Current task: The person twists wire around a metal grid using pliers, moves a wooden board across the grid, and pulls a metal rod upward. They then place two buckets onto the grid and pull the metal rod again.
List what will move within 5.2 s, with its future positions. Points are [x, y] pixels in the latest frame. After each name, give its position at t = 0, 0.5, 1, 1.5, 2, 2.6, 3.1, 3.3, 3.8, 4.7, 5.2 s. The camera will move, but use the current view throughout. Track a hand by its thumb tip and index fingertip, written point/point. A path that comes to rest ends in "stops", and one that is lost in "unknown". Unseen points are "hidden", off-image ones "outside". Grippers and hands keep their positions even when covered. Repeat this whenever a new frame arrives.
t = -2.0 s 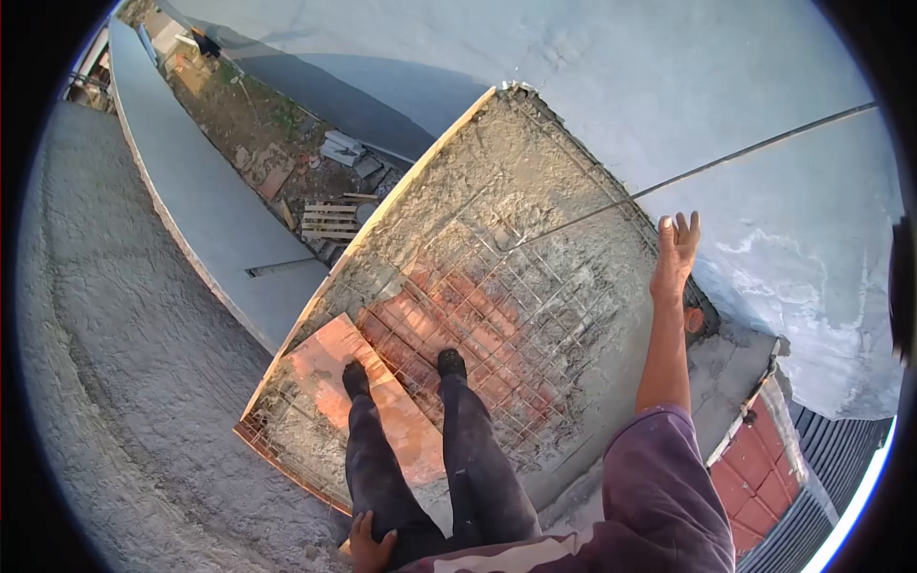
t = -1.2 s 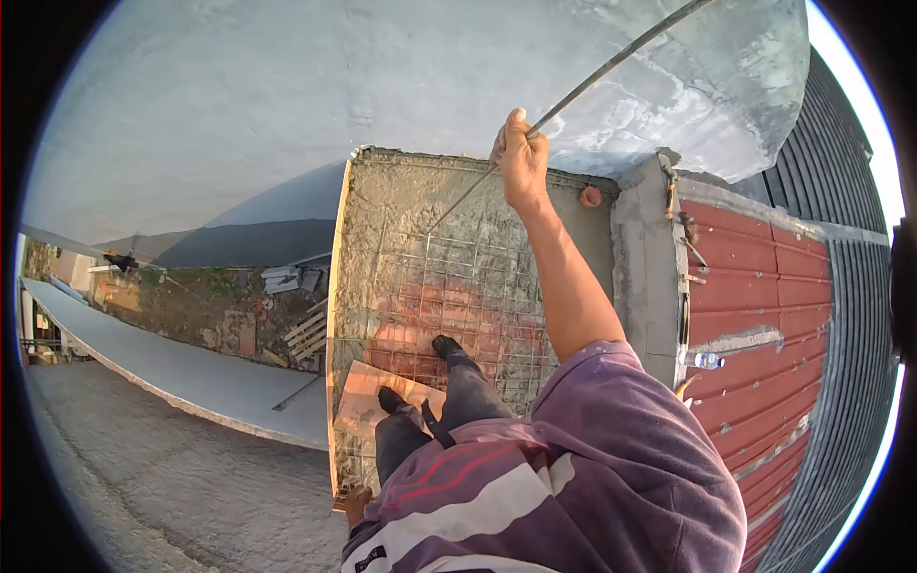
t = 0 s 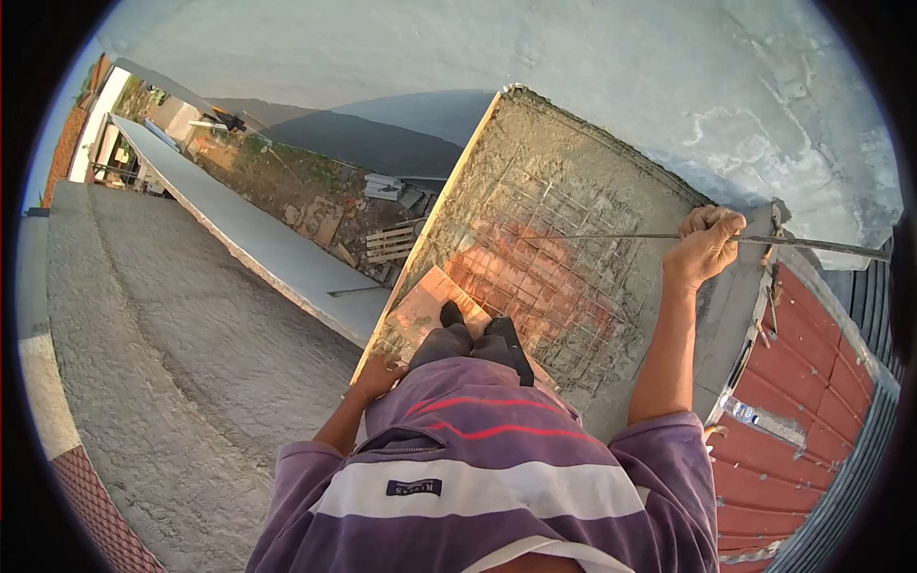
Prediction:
long hooked metal rod: [673, 236] [609, 270] [443, 293] [403, 265] [469, 247] [406, 276] [358, 211] [369, 195] [406, 189] [412, 186] [356, 141]
bucket of wet concrete: hidden hidden [440, 223] [440, 223] [440, 223] [440, 223] [440, 223] [440, 223] [440, 223] [440, 223] [330, 188]
left hand: [404, 369]/[396, 357] [477, 325]/[461, 277] [460, 293]/[450, 283] [437, 263]/[432, 256] [439, 267]/[447, 250] [413, 279]/[420, 268] [396, 278]/[387, 268] [411, 313]/[390, 312] [435, 321]/[411, 325] [439, 319]/[412, 323] [435, 309]/[413, 312]
right hand: [747, 220]/[712, 224] [866, 253]/[808, 273] unknown

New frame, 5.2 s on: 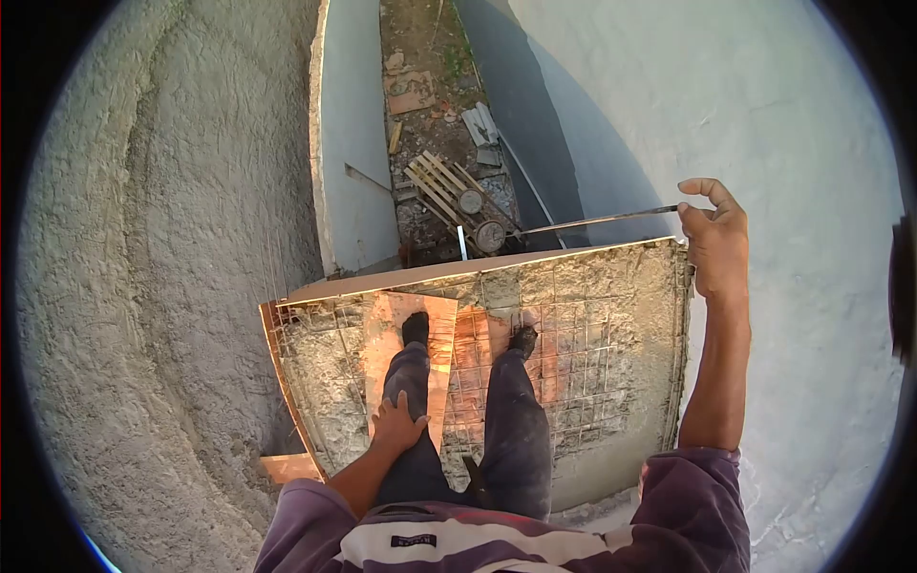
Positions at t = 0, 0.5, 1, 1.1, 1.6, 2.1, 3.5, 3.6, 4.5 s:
long hooked metal rod: [595, 221] [718, 331] [825, 364] hidden hidden hidden hidden hidden [823, 506]
bucket of wet concrete: [490, 236] [476, 320] [567, 468] [603, 510] outside outside hidden hidden [600, 417]
left hand: [426, 416]/[403, 387] [632, 299]/[618, 285] [811, 395]/[756, 379] unknown

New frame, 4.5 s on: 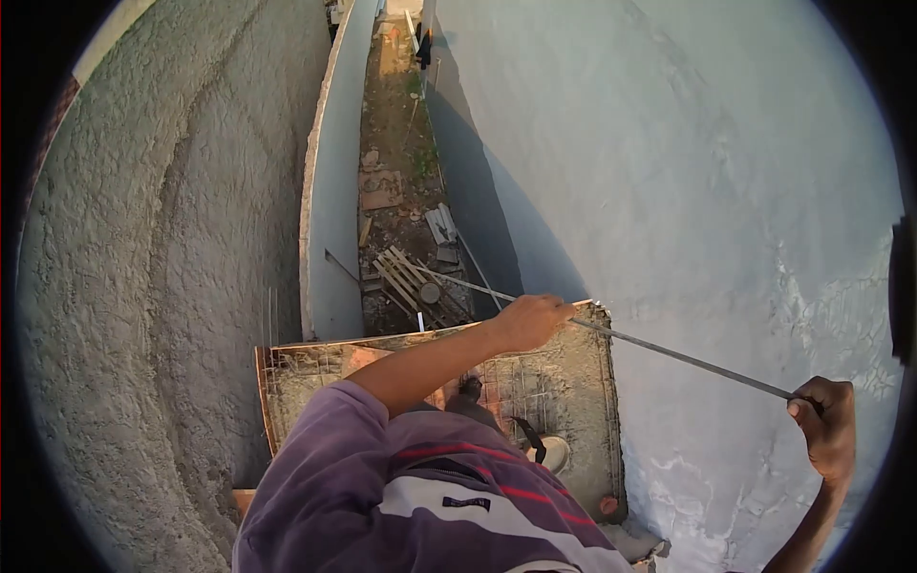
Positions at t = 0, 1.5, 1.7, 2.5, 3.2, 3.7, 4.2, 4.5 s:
long hooked metal rod: [602, 329] [453, 293] [452, 290] [517, 289] [600, 250] [825, 305] [729, 386] [741, 440]
bucket of wet concrete: [430, 292] [430, 292] [423, 278] [436, 288] [479, 319] [708, 460] [665, 470] [663, 499]
left hand: [563, 327]/[563, 314] [400, 413]/[382, 398] [400, 414]/[382, 400] [504, 301]/[499, 304] [594, 264]/[568, 282] [880, 381]/[858, 377] [614, 390]/[599, 393] [579, 412]/[567, 413]
right hand: [792, 407]/[799, 410] [470, 295]/[472, 293] [467, 293]/[469, 290] [579, 258]/[596, 245] [839, 280]/[814, 200] [789, 260]/[724, 272] unknown

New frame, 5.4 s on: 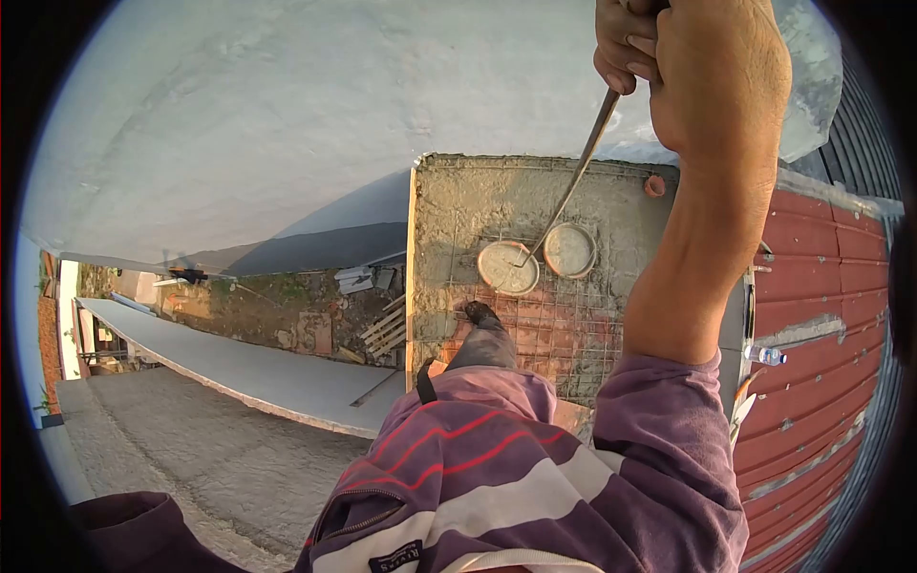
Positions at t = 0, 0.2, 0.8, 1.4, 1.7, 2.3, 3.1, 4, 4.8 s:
long hooked metal rod: [590, 146] [584, 151] [557, 175] [283, 267] [304, 285] [326, 207] [443, 59] [432, 98] [432, 98]
left hand: [368, 402]/[373, 408] [366, 411]/[371, 417] [369, 445]/[374, 448] [382, 478]/[388, 478] [373, 467]/[379, 465] [295, 326]/[308, 316] [351, 87]/[342, 56] [355, 420]/[354, 417] [382, 376]/[380, 361]

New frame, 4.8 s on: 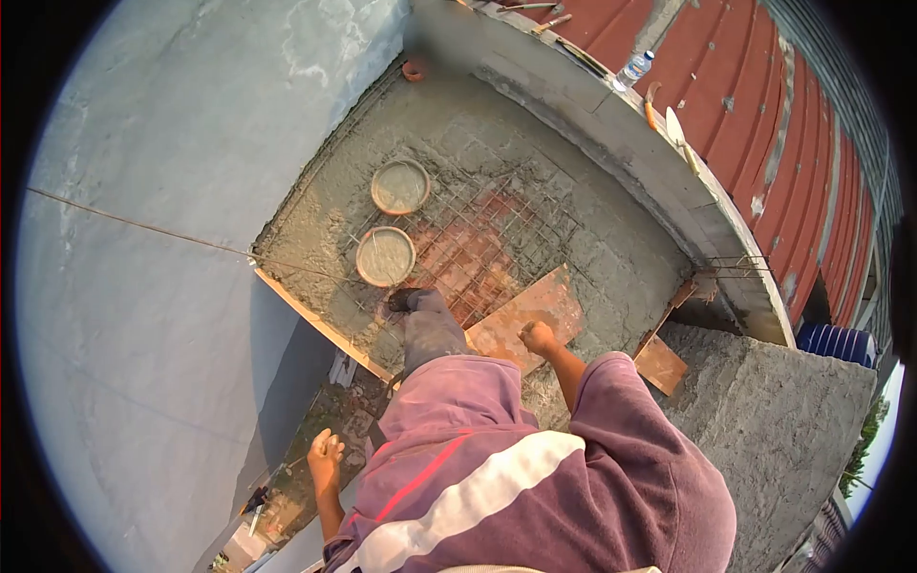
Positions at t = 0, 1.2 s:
left hand: [334, 440]/[328, 430] [472, 402]/[449, 407]
right hand: [517, 335]/[523, 335] [491, 274]/[496, 271]

